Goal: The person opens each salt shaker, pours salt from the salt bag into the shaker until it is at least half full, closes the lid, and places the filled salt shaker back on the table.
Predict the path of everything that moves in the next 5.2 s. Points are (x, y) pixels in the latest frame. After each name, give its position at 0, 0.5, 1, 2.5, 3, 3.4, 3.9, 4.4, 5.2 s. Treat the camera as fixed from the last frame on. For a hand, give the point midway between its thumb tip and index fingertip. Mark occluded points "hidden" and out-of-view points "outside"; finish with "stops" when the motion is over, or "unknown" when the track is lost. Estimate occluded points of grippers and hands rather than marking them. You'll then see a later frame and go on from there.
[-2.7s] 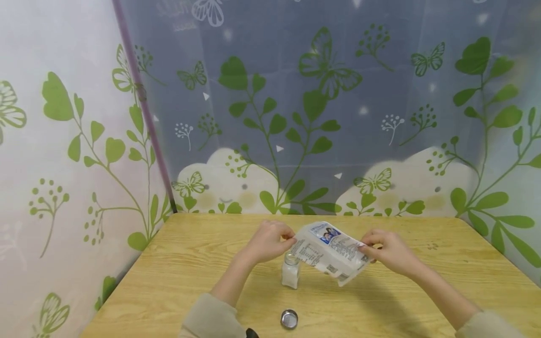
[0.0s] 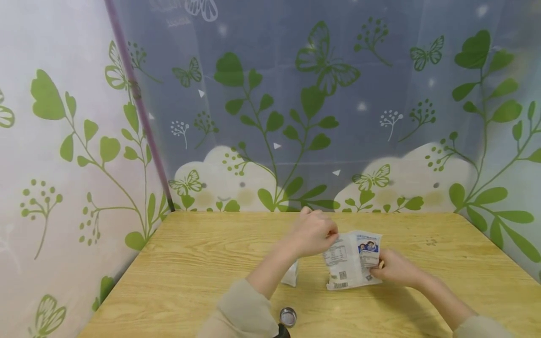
left hand: (333, 233) (342, 234) (340, 235) (335, 229) (322, 228) (300, 228) (285, 249) (291, 264) (290, 264)
right hand: (361, 262) (366, 264) (364, 263) (372, 261) (380, 265) (371, 274) (341, 292) (309, 295) (285, 318)

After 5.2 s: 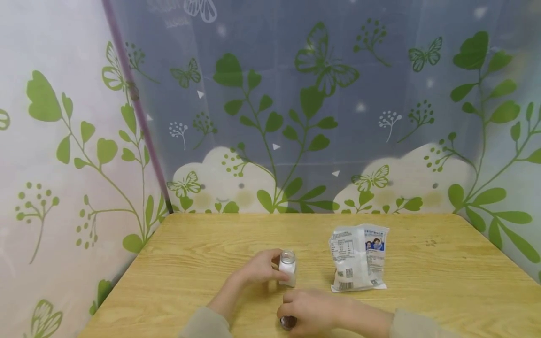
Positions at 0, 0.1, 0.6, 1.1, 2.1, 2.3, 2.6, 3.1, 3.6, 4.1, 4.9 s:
round metal shaker lid: (288, 321) (288, 322) (292, 321) (301, 315) (304, 260) (303, 260) (299, 254) (292, 253) stops
right hand: (285, 320) (285, 321) (288, 316) (297, 312) (297, 254) (296, 250) (292, 246) (285, 247) (282, 252) stops

